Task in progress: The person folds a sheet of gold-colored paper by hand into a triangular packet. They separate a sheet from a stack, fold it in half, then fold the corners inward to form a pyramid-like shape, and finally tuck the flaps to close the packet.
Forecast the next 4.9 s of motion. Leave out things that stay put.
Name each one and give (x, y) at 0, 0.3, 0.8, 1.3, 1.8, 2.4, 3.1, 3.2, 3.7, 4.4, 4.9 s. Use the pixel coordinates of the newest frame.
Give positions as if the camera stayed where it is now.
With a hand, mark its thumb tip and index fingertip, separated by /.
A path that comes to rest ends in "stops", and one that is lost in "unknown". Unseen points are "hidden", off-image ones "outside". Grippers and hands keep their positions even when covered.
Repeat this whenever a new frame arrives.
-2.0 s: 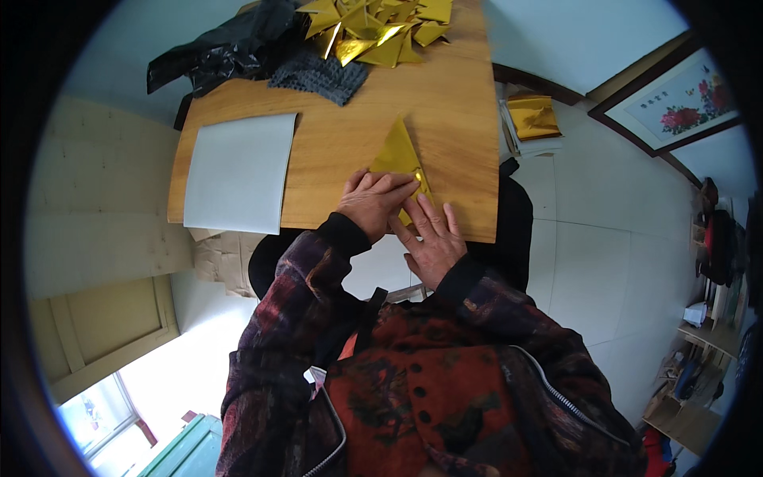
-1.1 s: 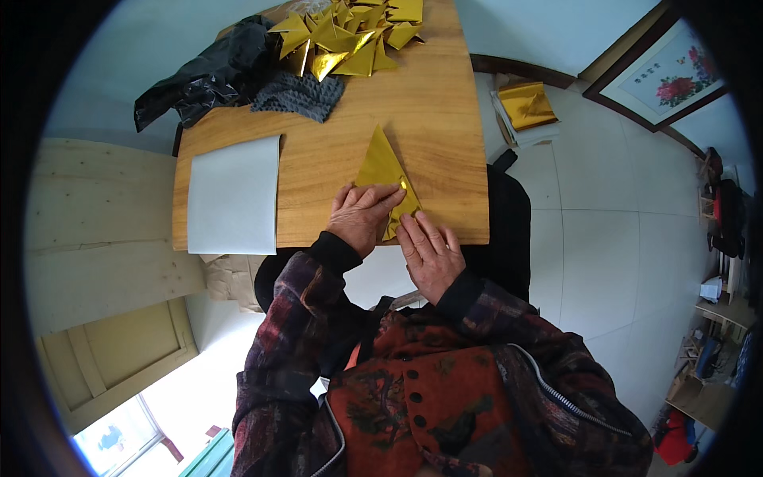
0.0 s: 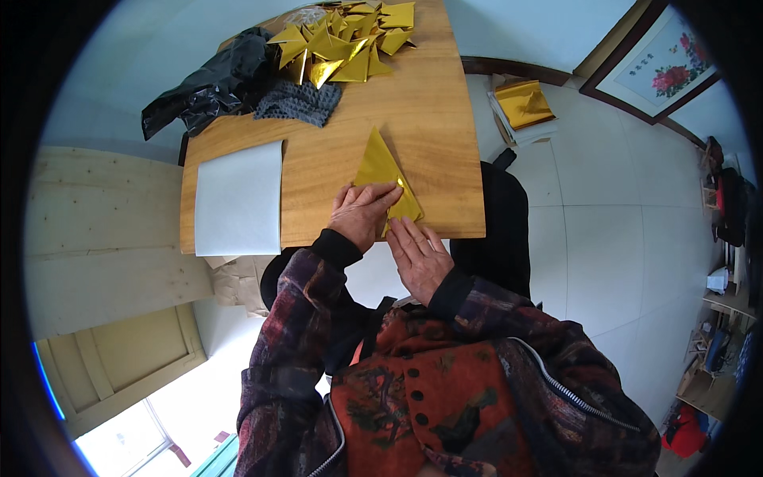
folded gold paper: (381, 176) (380, 176) (380, 175) (382, 179) (384, 217) (353, 257) (352, 250) (350, 248) (367, 248) (401, 226) (408, 231)
left hand: (383, 218)/(398, 191) (382, 215)/(398, 191) (383, 212)/(398, 189) (380, 215)/(397, 194) (375, 257)/(385, 231) (365, 274)/(369, 229) (375, 268)/(372, 228) (377, 269)/(372, 231) (392, 277)/(389, 257) (385, 285)/(383, 283) (373, 284)/(371, 271)
right hand: (402, 260)/(391, 232) (409, 262)/(398, 229) (412, 253)/(405, 224) (422, 263)/(417, 227) (411, 248)/(404, 252) (400, 273)/(392, 270) (395, 274)/(392, 270) (395, 276)/(391, 272) (397, 278)/(401, 285) (411, 258)/(413, 253) (417, 259)/(413, 257)

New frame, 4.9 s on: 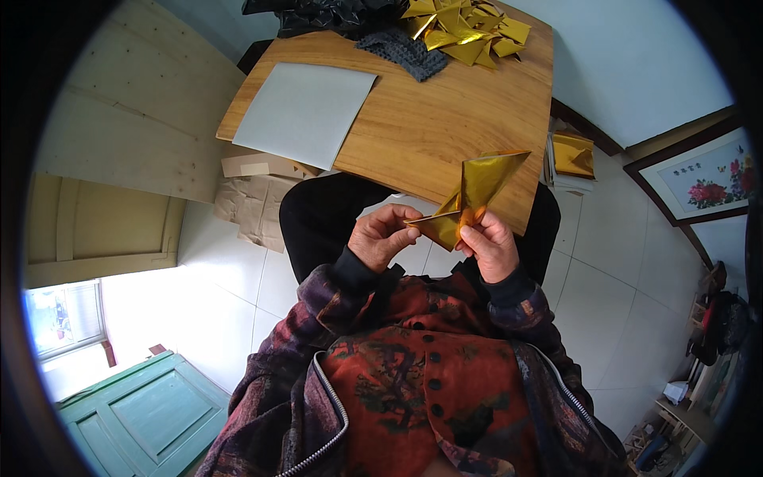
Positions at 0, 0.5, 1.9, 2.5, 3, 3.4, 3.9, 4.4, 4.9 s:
folded gold paper: (469, 198) (466, 196) (420, 190) (418, 196) (417, 197) (417, 198) (420, 195) (413, 193) (415, 197)
left hand: (417, 232)/(419, 220) (417, 235)/(413, 221) (421, 207)/(428, 203) (426, 220)/(428, 211) (426, 221)/(428, 212) (427, 221)/(431, 213) (431, 218)/(432, 210) (424, 213)/(426, 205) (429, 217)/(432, 208)
right hand: (464, 227)/(459, 224) (458, 233)/(451, 227) (451, 233)/(460, 237) (452, 234)/(461, 243) (451, 233)/(460, 242) (453, 230)/(461, 239) (452, 228)/(461, 234) (452, 235)/(453, 242) (454, 236)/(456, 245)

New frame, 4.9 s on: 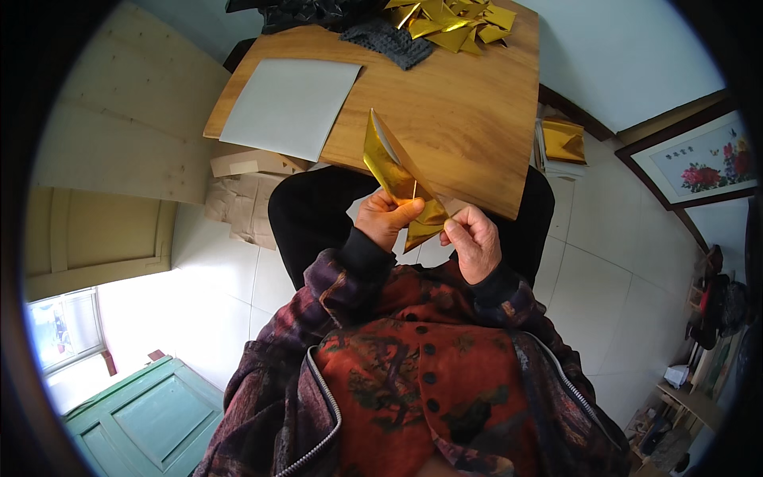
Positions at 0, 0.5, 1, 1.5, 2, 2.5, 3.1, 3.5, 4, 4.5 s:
folded gold paper: (403, 185) (409, 181) (436, 167) (440, 163) (434, 164) (441, 161) (508, 137) (503, 139) stops
left hand: (418, 204)/(421, 194) (427, 211)/(428, 204) (437, 231)/(438, 225) (441, 232)/(442, 233) (443, 231)/(440, 232) (447, 232)/(429, 238) (469, 251)/(444, 238) (462, 238)/(445, 235) (458, 231)/(438, 239) (455, 230)/(435, 241)
right hand: (445, 222)/(447, 231) (437, 219)/(439, 224) (454, 203)/(455, 215) (456, 204)/(458, 215) (452, 205)/(455, 219) (457, 202)/(458, 214) (496, 192)/(486, 171) (491, 194)/(480, 177) stops

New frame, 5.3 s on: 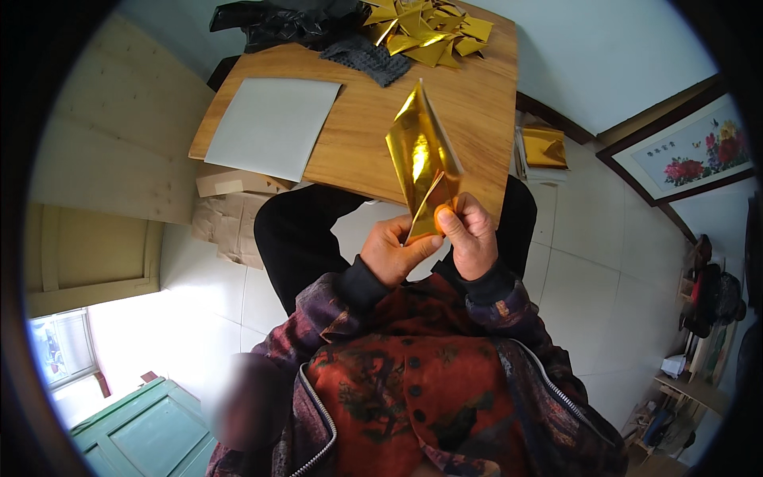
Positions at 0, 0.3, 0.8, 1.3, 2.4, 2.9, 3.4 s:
folded gold paper: (426, 165) (424, 170) (420, 168) (414, 144) stops
left hand: (440, 241)/(438, 235) (430, 241)/(432, 242) (422, 221)/(417, 239) (417, 200)/(416, 182) (434, 224)/(432, 179) (422, 232)/(428, 192) (416, 245)/(431, 214)
right hand: (441, 209)/(446, 221) (437, 213)/(442, 225) (432, 197)/(437, 207) (429, 169)/(439, 176) (441, 188)/(437, 164) (434, 198)/(436, 166) (436, 195)/(437, 165)

